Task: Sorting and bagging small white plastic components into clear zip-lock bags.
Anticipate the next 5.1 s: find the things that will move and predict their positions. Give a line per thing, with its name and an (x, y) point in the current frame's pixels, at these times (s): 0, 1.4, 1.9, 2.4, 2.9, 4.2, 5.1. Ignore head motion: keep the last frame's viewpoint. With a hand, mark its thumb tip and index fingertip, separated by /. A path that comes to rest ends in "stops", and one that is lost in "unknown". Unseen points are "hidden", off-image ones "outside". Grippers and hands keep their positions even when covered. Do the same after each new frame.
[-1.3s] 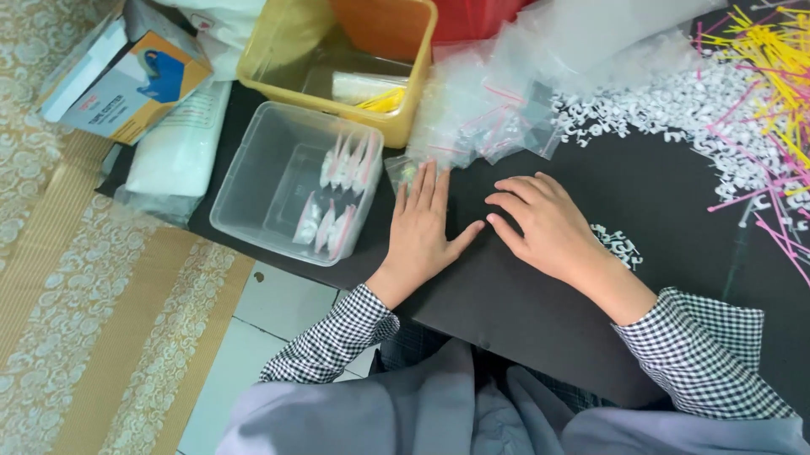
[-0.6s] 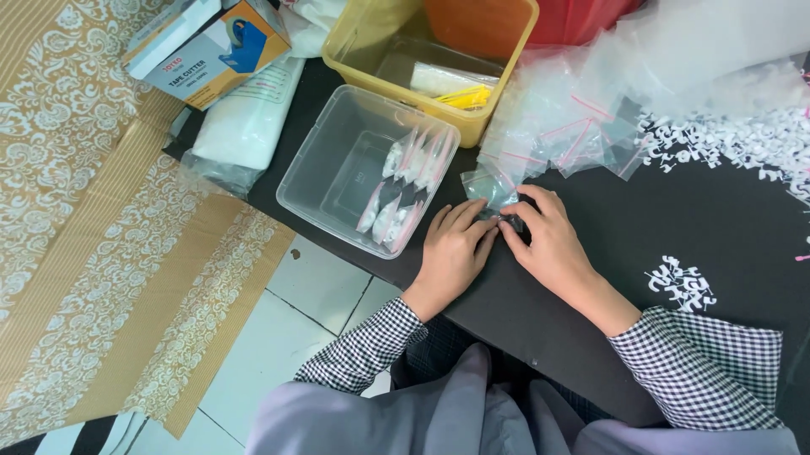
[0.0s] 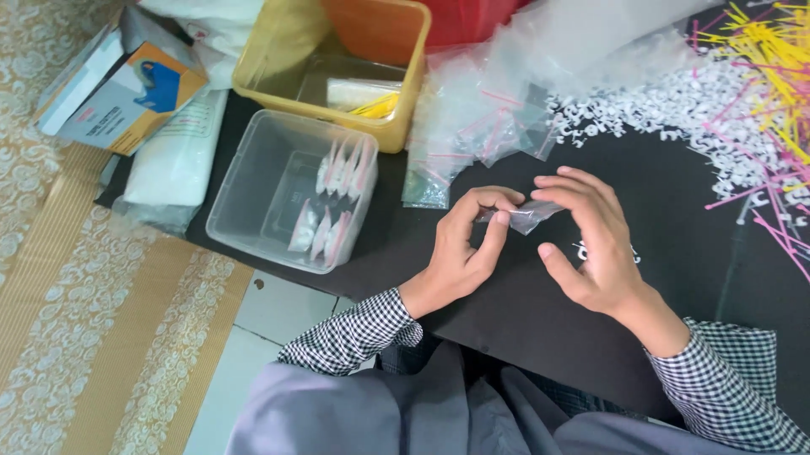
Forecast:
small clear zip-lock bag: (521, 216) (573, 238) (573, 233) (582, 224) (587, 235) (563, 190) (560, 192)
left hand: (501, 212)/(514, 206) (609, 195)/(615, 237) (601, 201)/(614, 243) (604, 207)/(622, 217) (602, 215)/(615, 226) (571, 157)/(593, 172) (567, 154)/(592, 175)
right hand: (539, 242)/(536, 192) (606, 235)/(613, 217) (608, 227)/(620, 217) (607, 233)/(612, 231) (609, 235)/(611, 220) (639, 259)/(651, 199) (607, 238)/(619, 201)

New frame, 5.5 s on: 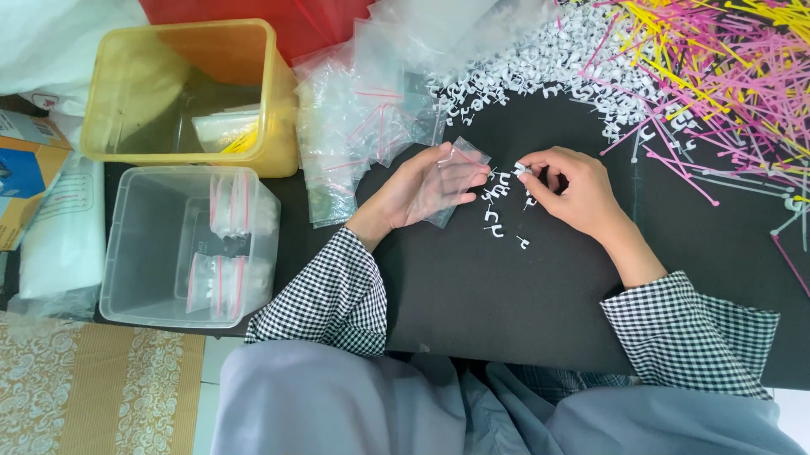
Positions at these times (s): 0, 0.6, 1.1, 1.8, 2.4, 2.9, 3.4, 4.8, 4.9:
small clear zip-lock bag: (451, 182) (449, 181) (451, 180) (452, 181) (451, 181) (454, 181) (477, 214) (457, 162) (462, 167)
pinch of white plastic clips: (521, 169) (530, 156) (521, 162) (520, 167) (530, 160) (530, 167) (527, 174) (470, 158) (470, 162)
left hand: (447, 142)/(482, 161) (447, 141)/(481, 164) (448, 140)/(483, 161) (450, 140)/(484, 160) (453, 140)/(487, 161) (455, 140)/(488, 161) (486, 180)/(512, 184) (431, 126)/(472, 119) (432, 129)/(474, 124)
right hand: (523, 179)/(522, 164) (539, 159)/(529, 153) (535, 161)/(524, 151) (527, 177)/(519, 160) (537, 169)/(530, 158) (541, 169)/(528, 160) (534, 178)/(528, 169) (542, 180)/(536, 166) (545, 190)/(535, 180)

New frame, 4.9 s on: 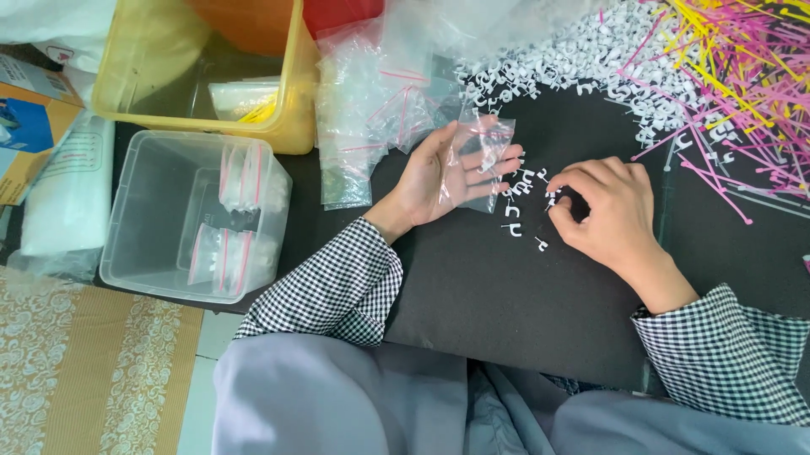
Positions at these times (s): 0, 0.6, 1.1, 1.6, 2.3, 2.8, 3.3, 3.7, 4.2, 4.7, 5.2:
small clear zip-lock bag: (480, 163) (501, 182) (503, 181) (492, 175) (505, 214) (510, 219) (530, 192) (523, 201) (480, 221) (473, 198) (462, 179)
pinch of white plastic clips: (489, 159) (502, 187) (500, 192) (489, 187) (501, 232) hidden hidden hidden hidden (452, 222) (452, 210)
left hand: (453, 121)/(496, 119) (485, 146)/(520, 141) (489, 148)/(525, 154) (481, 144)/(508, 145) (513, 188)/(545, 189) (512, 191)/(528, 194) (514, 212)/(533, 201) (499, 239)/(527, 182) (508, 225)/(531, 203) (500, 191)/(511, 180) (471, 146)/(490, 151)
right hand: (562, 195)/(553, 184) (518, 224)/(513, 194) (510, 215)/(512, 203) (521, 224)/(523, 190) (535, 204)/(539, 194) (542, 213)/(533, 215) (580, 183)/(568, 184) (571, 189)/(558, 192) (523, 218)/(516, 220) (538, 203)/(538, 163) (539, 194)/(534, 188)

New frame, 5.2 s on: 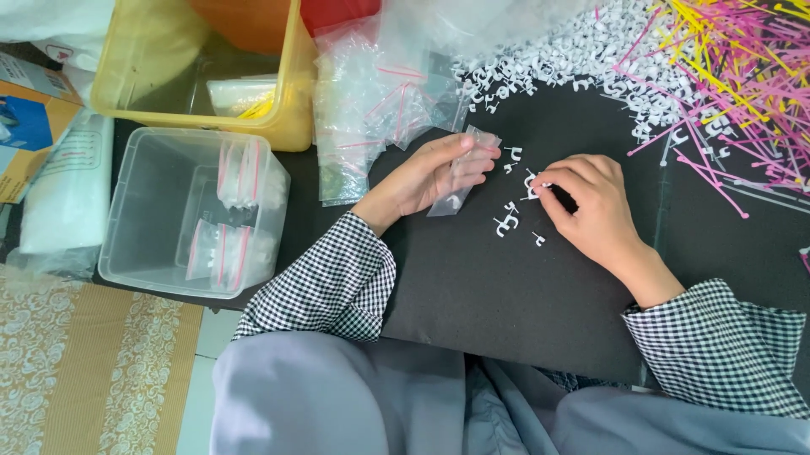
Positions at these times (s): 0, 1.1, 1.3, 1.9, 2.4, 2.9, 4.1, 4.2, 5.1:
small clear zip-lock bag: (462, 172) (474, 195) (475, 196) (475, 196) (475, 195) (476, 197) (458, 159) stops
pinch of white plastic clips: (452, 202) (459, 223) (459, 224) (460, 223) (460, 224) (461, 226) (453, 195) stops
left hand: (471, 138)/(490, 143) (485, 169)/(511, 168) (485, 169)/(512, 169) (485, 170)/(509, 169) (484, 169)/(511, 169) (487, 172)/(512, 171) (441, 117)/(489, 125) (442, 118)/(490, 126) (455, 124)/(496, 133)
right hand: (539, 187)/(534, 181) (548, 180)/(546, 167) (529, 194)/(524, 184) (532, 195)/(532, 181) (541, 186)/(540, 178) (556, 175)/(556, 167) (543, 197)/(539, 190) stops

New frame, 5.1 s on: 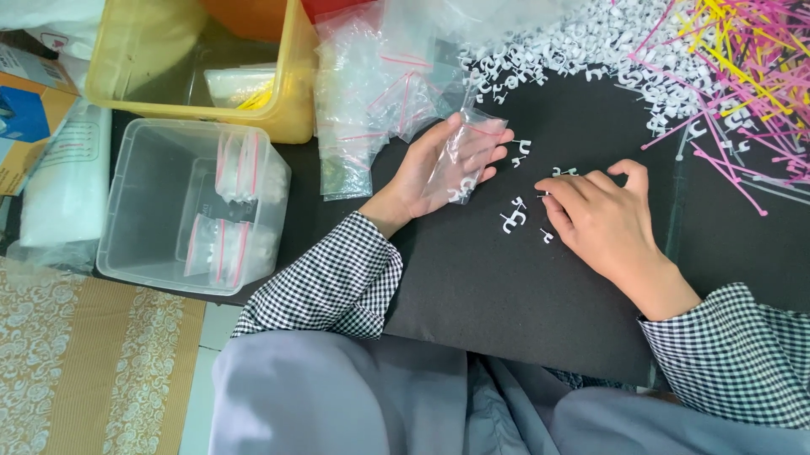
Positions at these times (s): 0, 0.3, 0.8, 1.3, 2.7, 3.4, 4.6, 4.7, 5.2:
small clear zip-lock bag: (464, 157) (473, 169) (475, 177) (494, 229) (482, 169) (492, 192) (463, 158) (466, 158) (470, 164)
left hand: (459, 116)/(501, 125) (471, 130)/(513, 144) (482, 143)/(522, 159) (518, 211)/(547, 217) (480, 132)/(520, 135) (507, 172)/(538, 166) (452, 111)/(499, 121) (456, 112)/(503, 124) (464, 118)/(509, 131)
right hand: (549, 191)/(543, 185) (559, 175)/(555, 175) (571, 196)/(566, 192) (544, 214)/(542, 206) (555, 199)/(547, 187) (620, 161)/(611, 150) (564, 190)/(556, 171) (563, 190)/(556, 181) (516, 166)/(509, 158)

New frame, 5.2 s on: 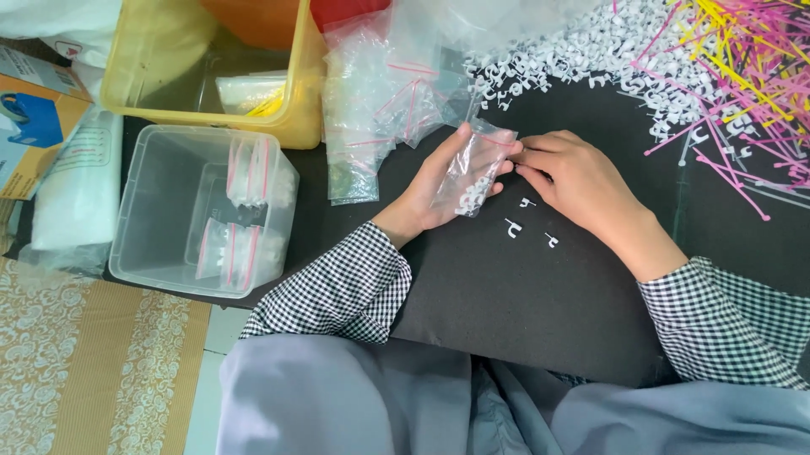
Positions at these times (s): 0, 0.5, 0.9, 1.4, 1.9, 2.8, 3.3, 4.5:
small clear zip-lock bag: (475, 169) (485, 193) (484, 186) (477, 168) (484, 191) (482, 176) (483, 176) (492, 170)
small white nail clip: (552, 240) (552, 240) (552, 240) (552, 240) (552, 240) (552, 240) (550, 235) (497, 186)
white U-shaped nail clip: (514, 229) (514, 229) (514, 229) (505, 226) hidden hidden hidden (494, 195)
white U-shaped nail clip: (537, 148) (548, 144) hidden hidden hidden hidden hidden (494, 193)
pinch of white plastic clips: (468, 203) (474, 212) (473, 211) (471, 201) (471, 212) (471, 207) (472, 206) (492, 201)
left hand: (469, 125)/(512, 137) (503, 171)/(533, 168) (495, 164)/(529, 159) (471, 129)/(514, 138) (498, 172)/(531, 169) (481, 147)/(521, 147) (483, 147)/(523, 149) (473, 131)/(522, 133)
right hand: (520, 171)/(513, 164) (550, 148)/(547, 136) (544, 154)/(538, 149) (507, 231)/(497, 223) (551, 157)/(548, 144) (549, 193)/(533, 176) (549, 250)/(543, 236) (545, 157)/(543, 123)

